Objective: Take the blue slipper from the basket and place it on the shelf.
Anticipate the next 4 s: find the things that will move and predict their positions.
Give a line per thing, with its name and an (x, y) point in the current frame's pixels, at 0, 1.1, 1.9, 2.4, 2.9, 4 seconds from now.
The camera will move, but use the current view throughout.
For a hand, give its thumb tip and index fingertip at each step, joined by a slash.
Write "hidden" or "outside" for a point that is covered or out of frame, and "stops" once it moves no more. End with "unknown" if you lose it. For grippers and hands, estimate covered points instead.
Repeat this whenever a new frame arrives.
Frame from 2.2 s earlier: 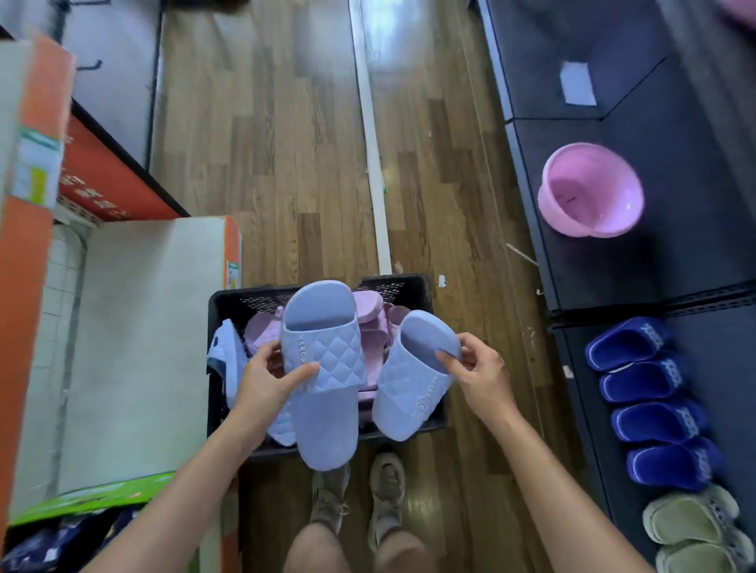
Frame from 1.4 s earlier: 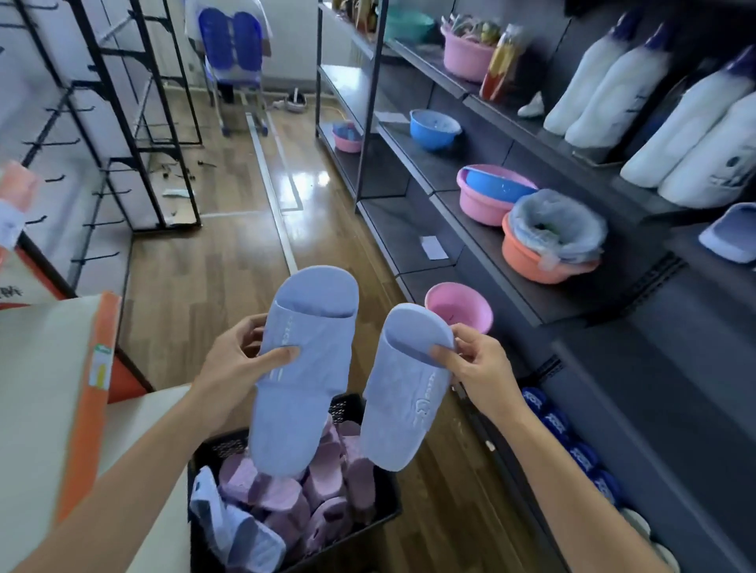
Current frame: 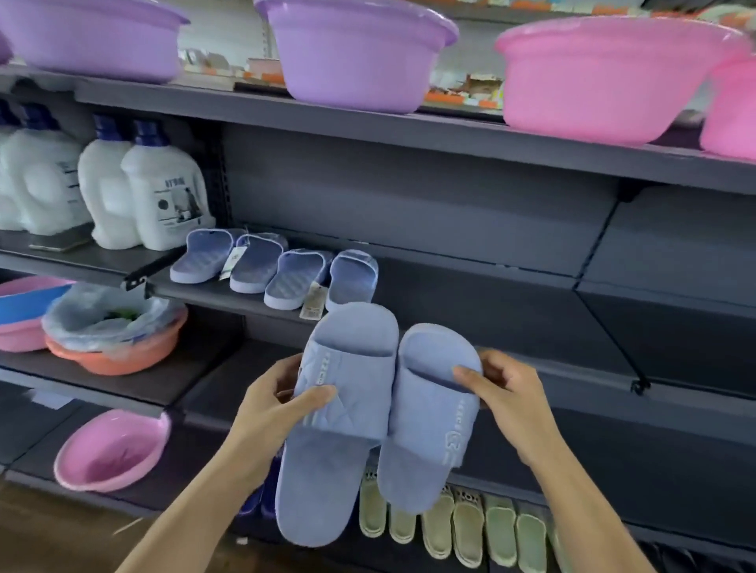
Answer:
light blue quilted slipper: (337, 419) (419, 293) (398, 298) (398, 289) (398, 289) hidden
light blue quilted slipper: (428, 416) (473, 312) (450, 313) (446, 298) (446, 298) hidden
left hand: (341, 406)/(326, 360) (415, 250)/(417, 255) (421, 264)/(419, 262) (377, 294)/(379, 279) (333, 316)/(337, 302) unknown
right hand: (448, 365)/(454, 373) (496, 259)/(494, 266) (459, 264)/(455, 266) (453, 301)/(459, 286) (446, 327)/(453, 310) outside

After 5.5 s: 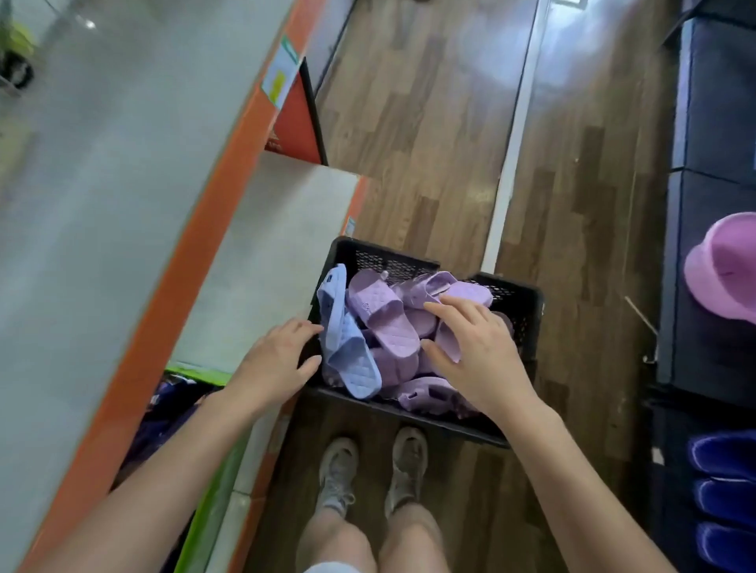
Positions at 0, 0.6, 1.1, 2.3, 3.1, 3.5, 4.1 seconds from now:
light blue quilted slipper: (353, 358) (353, 358) (353, 358) (349, 348) (365, 332) (454, 307) hidden
light blue quilted slipper: (332, 305) (335, 297) (358, 321) (420, 344) (453, 323) (584, 299) outside
left hand: (320, 352)/(323, 321) (343, 332)/(337, 311) (367, 346)/(356, 320) (342, 341)/(343, 344) (362, 332)/(342, 314) (456, 306)/(414, 261) unknown
right hand: (423, 342)/(425, 309) (386, 346)/(389, 329) (369, 315)/(360, 325) (430, 342)/(424, 335) (467, 324)/(469, 311) (638, 305)/(621, 281) unknown

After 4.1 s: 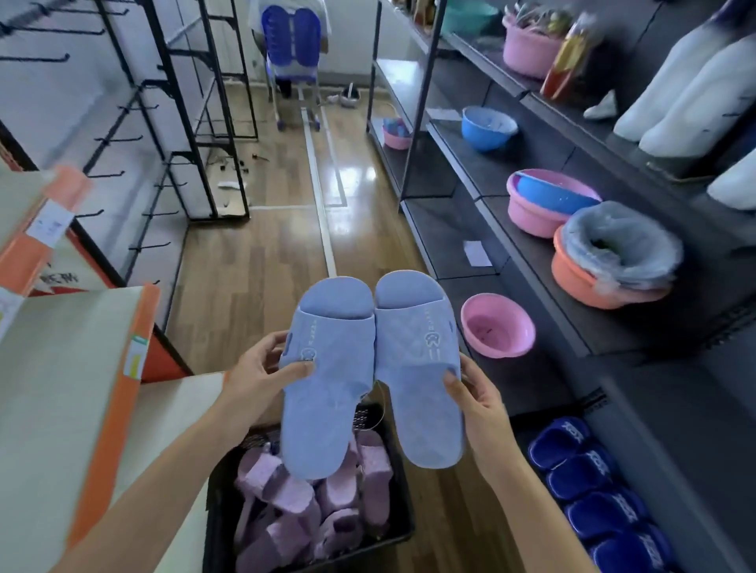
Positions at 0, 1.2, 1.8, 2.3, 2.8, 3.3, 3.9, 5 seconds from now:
light blue quilted slipper: (327, 375) outside outside hidden hidden outside outside outside
light blue quilted slipper: (418, 366) outside hidden hidden hidden hidden hidden hidden
left hand: (312, 370)/(311, 334) outside unknown

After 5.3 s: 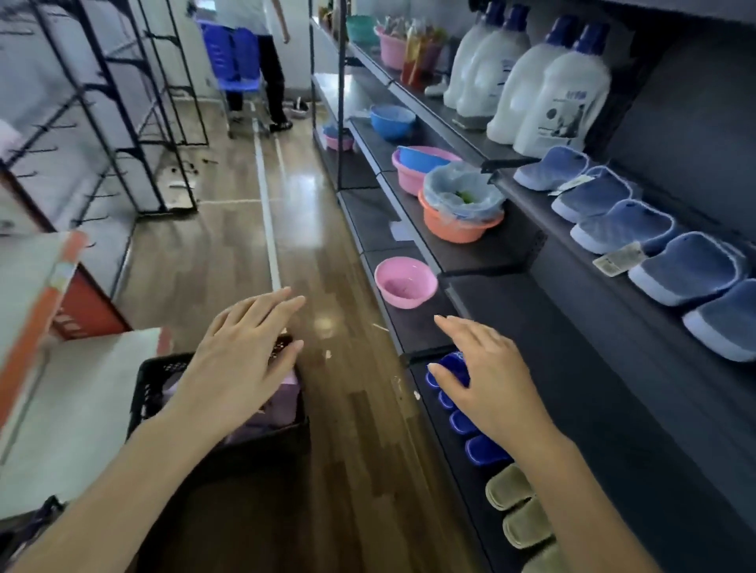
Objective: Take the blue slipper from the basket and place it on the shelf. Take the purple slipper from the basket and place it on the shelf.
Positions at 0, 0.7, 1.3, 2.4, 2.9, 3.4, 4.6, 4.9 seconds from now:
purple quilted slipper: hidden (194, 393) (194, 393) (194, 393) (195, 393) (193, 393) (112, 280) (108, 235)
purple quilted slipper: hidden (234, 361) (234, 361) (234, 361) (228, 363) (227, 369) (173, 273) (168, 225)
left hand: (298, 339)/(300, 304) (20, 394)/(24, 362) (9, 328)/(14, 314) (168, 372)/(171, 365) (180, 390)/(185, 402) (185, 393)/(186, 397) (93, 263)/(105, 272) (91, 218)/(102, 220)
right hand: (426, 357)/(431, 310) (213, 355)/(207, 316) (152, 313)/(151, 285) (232, 350)/(237, 340) (242, 360)/(255, 345) (233, 375)/(248, 361) (190, 281)/(199, 276) (195, 243)/(197, 231)

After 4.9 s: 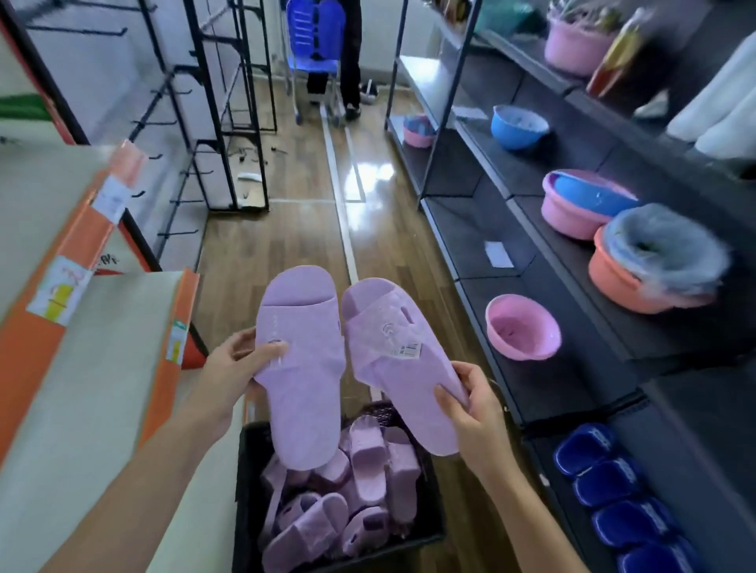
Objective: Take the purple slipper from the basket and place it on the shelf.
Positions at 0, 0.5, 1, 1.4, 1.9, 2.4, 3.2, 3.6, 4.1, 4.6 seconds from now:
purple quilted slipper: (301, 364) (587, 385) outside hidden hidden hidden hidden hidden hidden hidden
purple quilted slipper: (402, 362) outside hidden hidden hidden hidden hidden hidden hidden hidden
left hand: (293, 352)/(283, 330) (602, 368)/(557, 318) outside unknown
right hand: (431, 385)/(438, 369) outside unknown

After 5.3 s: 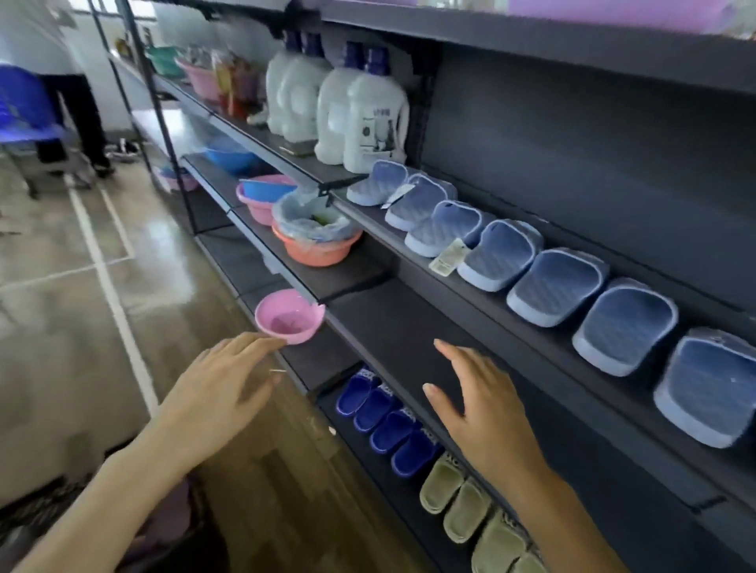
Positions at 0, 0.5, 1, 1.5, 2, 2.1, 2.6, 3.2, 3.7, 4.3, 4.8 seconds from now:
purple quilted slipper: hidden (117, 500) (117, 500) (117, 500) (117, 500) (117, 500) (117, 500) (117, 500) (118, 498) (71, 514) (60, 529)
purple quilted slipper: hidden (168, 495) (168, 495) (168, 495) (168, 495) (168, 495) (168, 495) (168, 495) (168, 495) (167, 494) (148, 497)
left hand: (280, 378)/(285, 349) (28, 437)/(33, 411) outside outside outside outside outside (95, 496)/(84, 490) (121, 483)/(113, 494) (77, 500)/(61, 503) (62, 519)/(52, 513)
right hand: (425, 381)/(428, 333) (221, 360)/(214, 327) (76, 411)/(53, 371) outside outside (3, 448)/outside (71, 453)/(74, 440) (132, 482)/(139, 469) (151, 482)/(159, 468) (145, 501)/(171, 464) (130, 495)/(153, 463)

